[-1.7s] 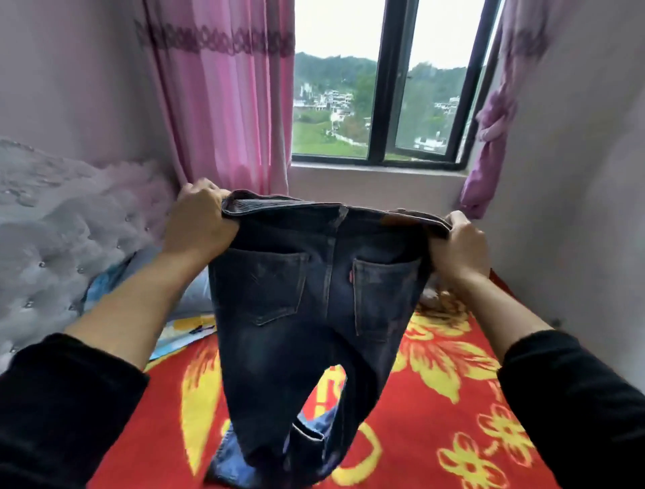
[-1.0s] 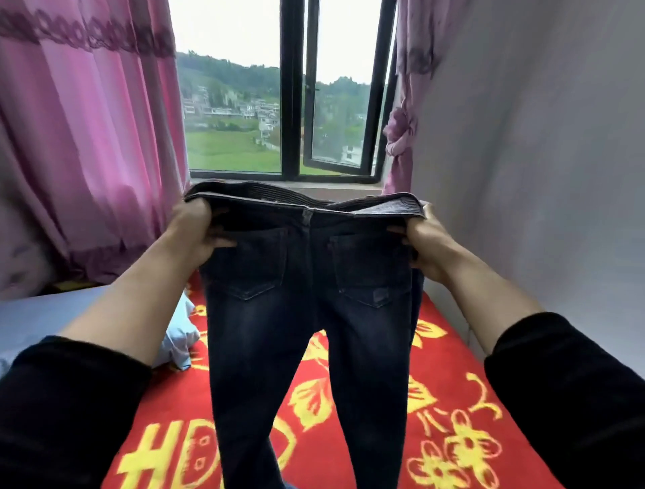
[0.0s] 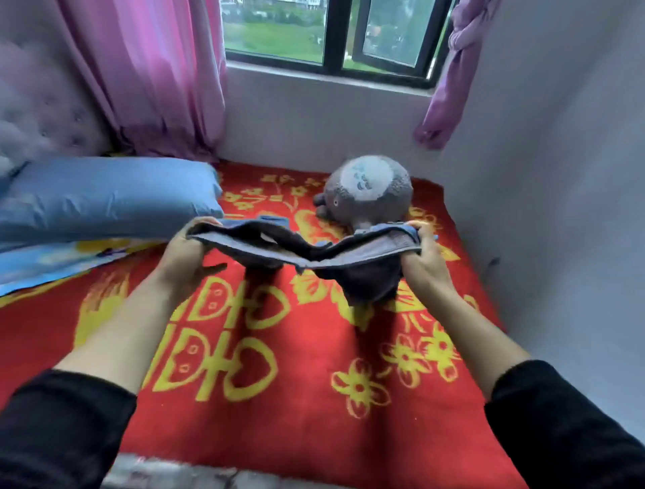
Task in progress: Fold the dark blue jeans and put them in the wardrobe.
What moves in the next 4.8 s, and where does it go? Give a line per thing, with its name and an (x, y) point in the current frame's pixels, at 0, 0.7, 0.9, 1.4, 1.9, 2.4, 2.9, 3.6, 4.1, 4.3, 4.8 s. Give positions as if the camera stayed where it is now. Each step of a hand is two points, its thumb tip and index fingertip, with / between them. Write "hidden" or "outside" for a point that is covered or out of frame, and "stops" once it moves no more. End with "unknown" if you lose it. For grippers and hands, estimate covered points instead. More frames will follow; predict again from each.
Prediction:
dark blue jeans: (322, 264) (298, 397) (300, 397) (308, 400) (308, 407) (312, 409) (309, 408) (262, 359) (273, 361) (279, 354) (276, 336)
left hand: (220, 238)/(224, 227) outside outside outside outside (390, 482)/(362, 467) (311, 488)/(317, 483) (206, 482)/(199, 484) (240, 380)/(226, 357) (259, 354)/(260, 325) (262, 302)/(265, 307)
right hand: (402, 246)/(399, 229) outside outside outside/(357, 488) (386, 416)/(387, 407) (384, 410)/(385, 404) (353, 344)/(358, 341) (233, 391)/(233, 376) (307, 335)/(306, 343) (326, 327)/(324, 330) (318, 254)/(326, 247)

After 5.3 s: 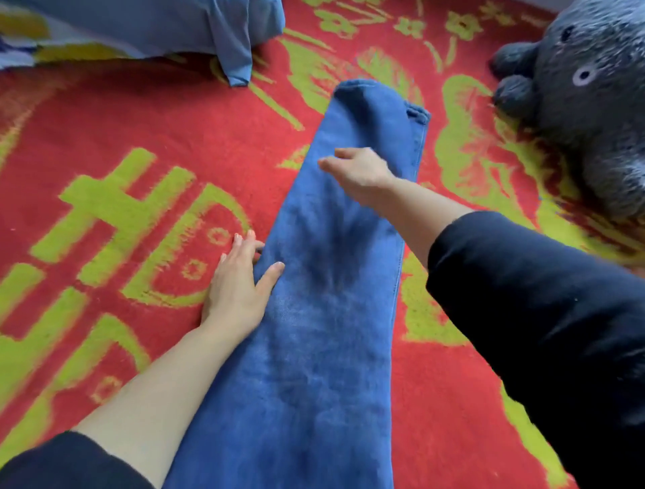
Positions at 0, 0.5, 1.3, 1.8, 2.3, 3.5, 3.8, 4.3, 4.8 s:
dark blue jeans: (317, 343) (318, 326) (318, 328) (299, 395) (282, 461) outside outside (329, 373) (328, 347)
left hand: (279, 263)/(266, 249) (274, 253)/(271, 219) (282, 261)/(272, 220) (259, 373)/(240, 308) outside unknown
right hand: (323, 160)/(329, 171) (383, 150)/(399, 154) (399, 159)/(410, 170) (352, 316)/(374, 298) outside unknown

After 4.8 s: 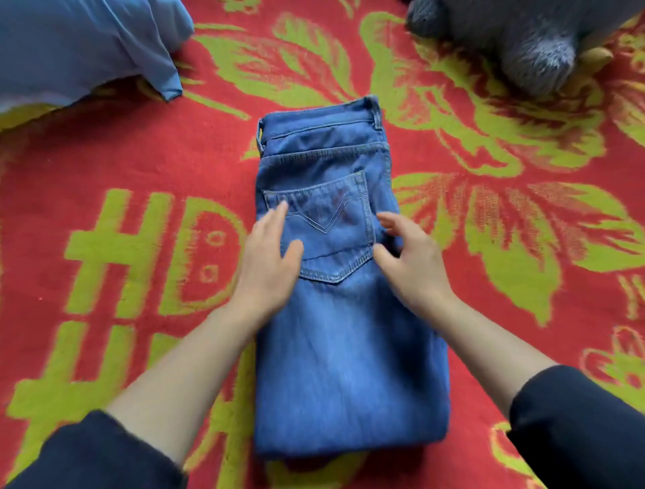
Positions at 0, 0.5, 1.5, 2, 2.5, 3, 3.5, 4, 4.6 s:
dark blue jeans: (343, 292) (343, 283) outside (392, 432) (376, 384) (369, 374) (364, 426) outside outside
left hand: (294, 242)/(282, 203) (336, 437)/(323, 365) outside (314, 389)/(315, 378) (311, 301)/(318, 266) (353, 308)/(323, 255) (321, 366)/(309, 311) outside unknown
right hand: (378, 249)/(375, 218) (401, 467)/(386, 387) outside (436, 357)/(434, 345) (391, 293)/(389, 275) (366, 317)/(359, 252) (362, 347)/(349, 307) outside outside

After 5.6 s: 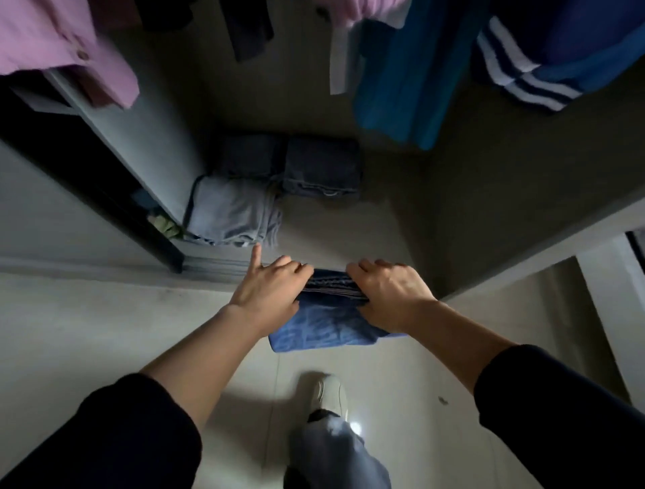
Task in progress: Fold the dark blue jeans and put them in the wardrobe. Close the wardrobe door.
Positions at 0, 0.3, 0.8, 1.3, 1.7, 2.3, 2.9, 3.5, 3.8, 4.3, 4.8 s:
dark blue jeans: (331, 313) (324, 232) (320, 230) (317, 223) hidden hidden hidden hidden hidden hidden hidden
left hand: (297, 296)/(307, 272) (300, 222)/(309, 202) (297, 260)/(308, 240) (294, 255)/(302, 236) (283, 256)/(288, 239) outside unknown
right hand: (356, 302)/(349, 270) (352, 229)/(343, 203) (333, 263)/(327, 247) (331, 265)/(327, 247) (316, 254)/(316, 227) outside unknown

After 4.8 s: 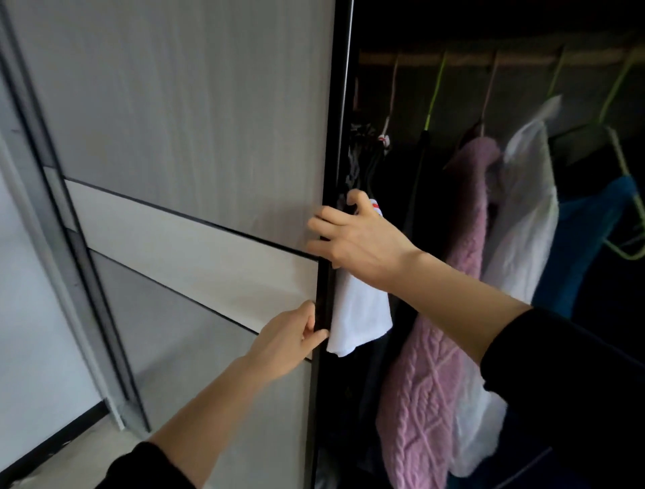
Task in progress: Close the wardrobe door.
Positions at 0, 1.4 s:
grey sliding wardrobe door with white stripe: (202, 257) (500, 368)
left hand: (326, 329)/(307, 328) (621, 438)/outside
right hand: (334, 249)/(317, 245) outside

